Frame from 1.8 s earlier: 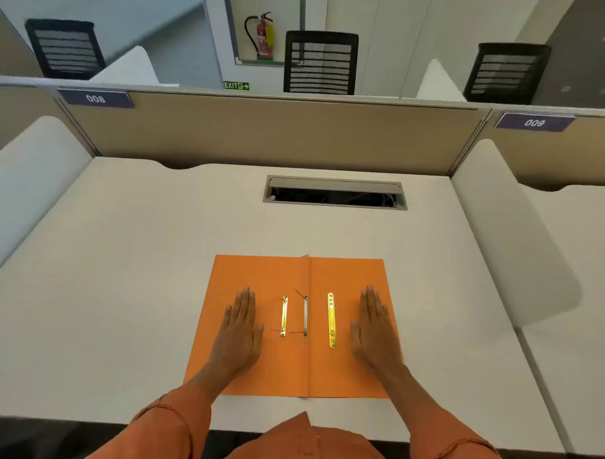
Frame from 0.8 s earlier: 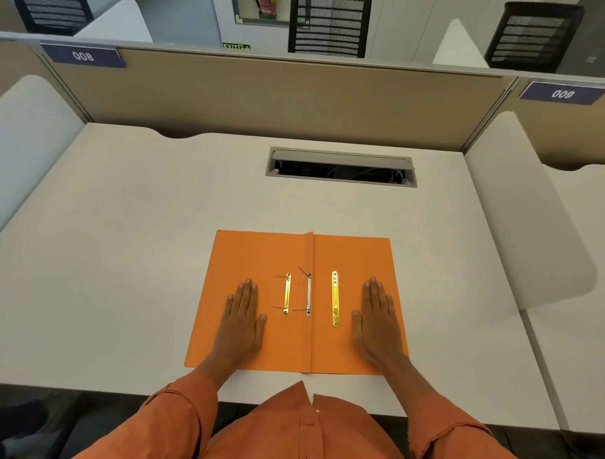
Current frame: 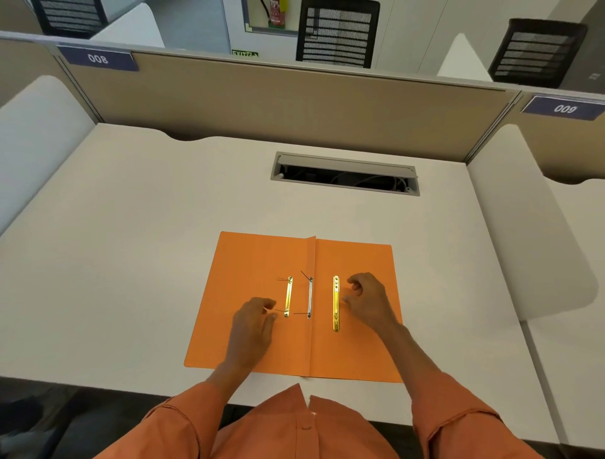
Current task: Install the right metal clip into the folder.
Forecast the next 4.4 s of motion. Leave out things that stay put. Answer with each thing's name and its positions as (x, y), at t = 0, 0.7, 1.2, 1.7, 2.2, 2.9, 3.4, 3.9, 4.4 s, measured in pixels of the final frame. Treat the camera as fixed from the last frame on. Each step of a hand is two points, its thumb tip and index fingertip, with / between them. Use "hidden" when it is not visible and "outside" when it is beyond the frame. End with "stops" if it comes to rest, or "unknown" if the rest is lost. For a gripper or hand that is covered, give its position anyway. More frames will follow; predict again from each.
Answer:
gold metal clip bar: (337, 303) (337, 303) (337, 303) (322, 295) (311, 296) stops
left hand: (273, 315)/(273, 305) (291, 325)/(290, 312) (297, 319)/(300, 314) (305, 314)/(308, 308) (300, 317)/(306, 310) (301, 319)/(307, 311) (302, 317)/(306, 309) (294, 296)/(295, 292) (301, 284)/(306, 280)
right hand: (344, 299)/(348, 282) (330, 310)/(336, 278) (337, 302)/(341, 275) (323, 285)/(324, 265) (312, 286)/(313, 266) stops

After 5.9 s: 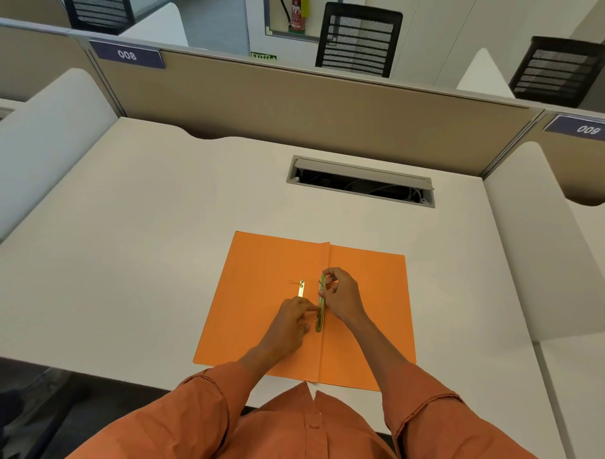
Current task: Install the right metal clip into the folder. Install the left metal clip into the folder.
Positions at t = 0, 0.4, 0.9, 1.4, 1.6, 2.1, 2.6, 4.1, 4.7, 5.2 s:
left hand: (303, 327)/(316, 310) (317, 338)/(322, 309) (318, 334)/(324, 311) (318, 333)/(323, 311) (317, 333)/(323, 310) (318, 333)/(323, 310) (316, 335)/(322, 311) (316, 338)/(321, 311) (309, 341)/(322, 307) (307, 340)/(322, 307)
right hand: (321, 296)/(323, 278) (320, 299)/(324, 280) (325, 288)/(324, 284) (331, 285)/(330, 286) (331, 284)/(330, 285) (329, 281)/(326, 283) (323, 283)/(326, 280) (317, 303)/(321, 316) (329, 331)/(325, 327) (332, 338)/(326, 327)

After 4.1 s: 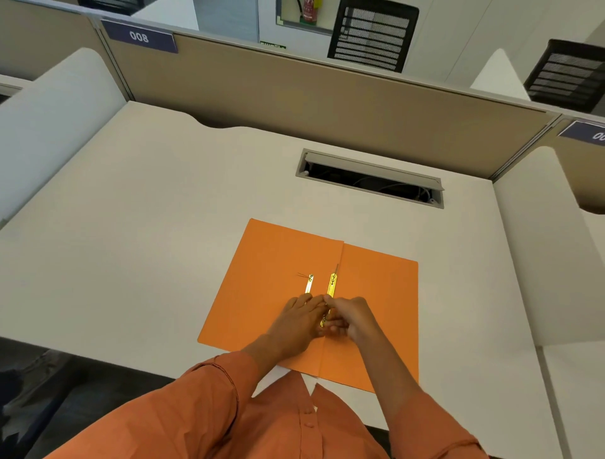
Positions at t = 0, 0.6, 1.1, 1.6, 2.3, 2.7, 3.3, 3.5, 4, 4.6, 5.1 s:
left hand: (321, 333)/(327, 306) (314, 336)/(328, 303) (312, 335)/(328, 303) (312, 335)/(328, 302) (312, 335)/(328, 303) (311, 333)/(328, 303) (312, 334)/(328, 303) (312, 335)/(328, 303) (311, 336)/(328, 302) (311, 335)/(329, 302) (287, 306)/(271, 273)
right hand: (323, 299)/(327, 311) (335, 327)/(331, 323) (337, 333)/(332, 323) (328, 332)/(324, 324) (322, 331)/(317, 341) (310, 333)/(318, 330) (321, 334)/(316, 329) (321, 336)/(318, 330) (325, 337)/(321, 332) (323, 339)/(322, 333) (319, 352)/(329, 336)

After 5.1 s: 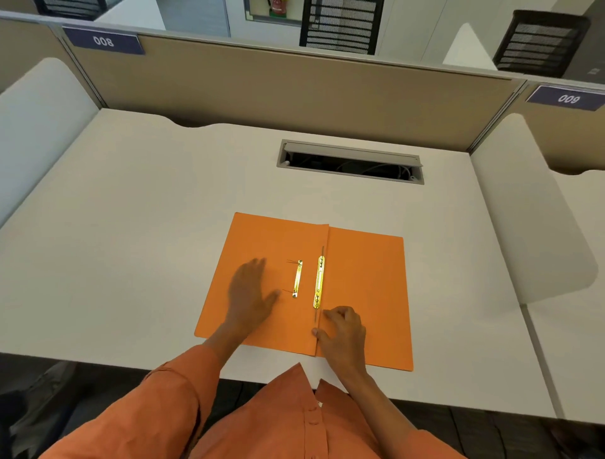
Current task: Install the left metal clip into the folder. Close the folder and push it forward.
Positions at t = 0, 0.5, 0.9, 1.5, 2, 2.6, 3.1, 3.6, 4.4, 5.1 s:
orange folder: (315, 288) (315, 288) (315, 288) (325, 281) (355, 289) (360, 290) (355, 293) (357, 291) (355, 268) (305, 182)
left hand: (279, 292)/(260, 261) (227, 278)/(203, 273) (213, 263)/(219, 272) (256, 247)/(262, 247) (314, 264)/(323, 262) (317, 290)/(318, 293) (320, 300)/(309, 296) (326, 311)/(318, 295) (316, 283)/(313, 272) (245, 192)/(259, 180)
right hand: (314, 332)/(322, 316) (315, 333)/(322, 319) (317, 332)/(323, 319) (389, 313)/(385, 308) (411, 310)/(402, 312) (429, 310)/(412, 318) (405, 333)/(410, 319) (410, 327)/(418, 316) (421, 301)/(418, 290) (363, 208)/(352, 192)

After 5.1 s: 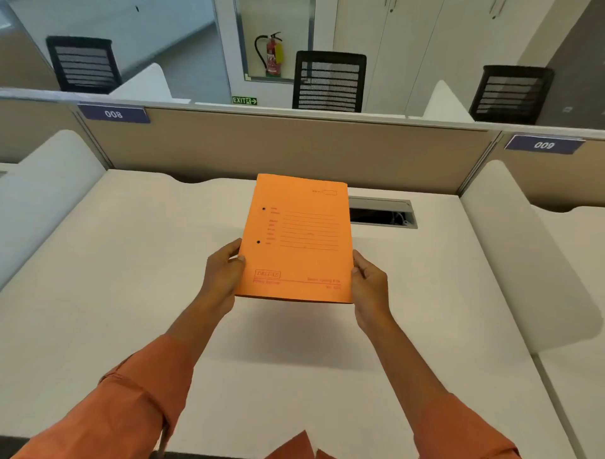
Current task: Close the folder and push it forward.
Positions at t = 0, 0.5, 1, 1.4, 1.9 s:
orange folder: (299, 236) (236, 206) (225, 207) (230, 205) (232, 207)
left hand: (239, 252)/(253, 239) (187, 216)/(190, 214) (185, 215)/(182, 214) (196, 206)/(201, 209) (201, 209)/(199, 209)
right hand: (355, 262)/(343, 247) (275, 220)/(262, 214) (259, 225)/(246, 216) (259, 230)/(253, 221) (256, 229)/(257, 222)

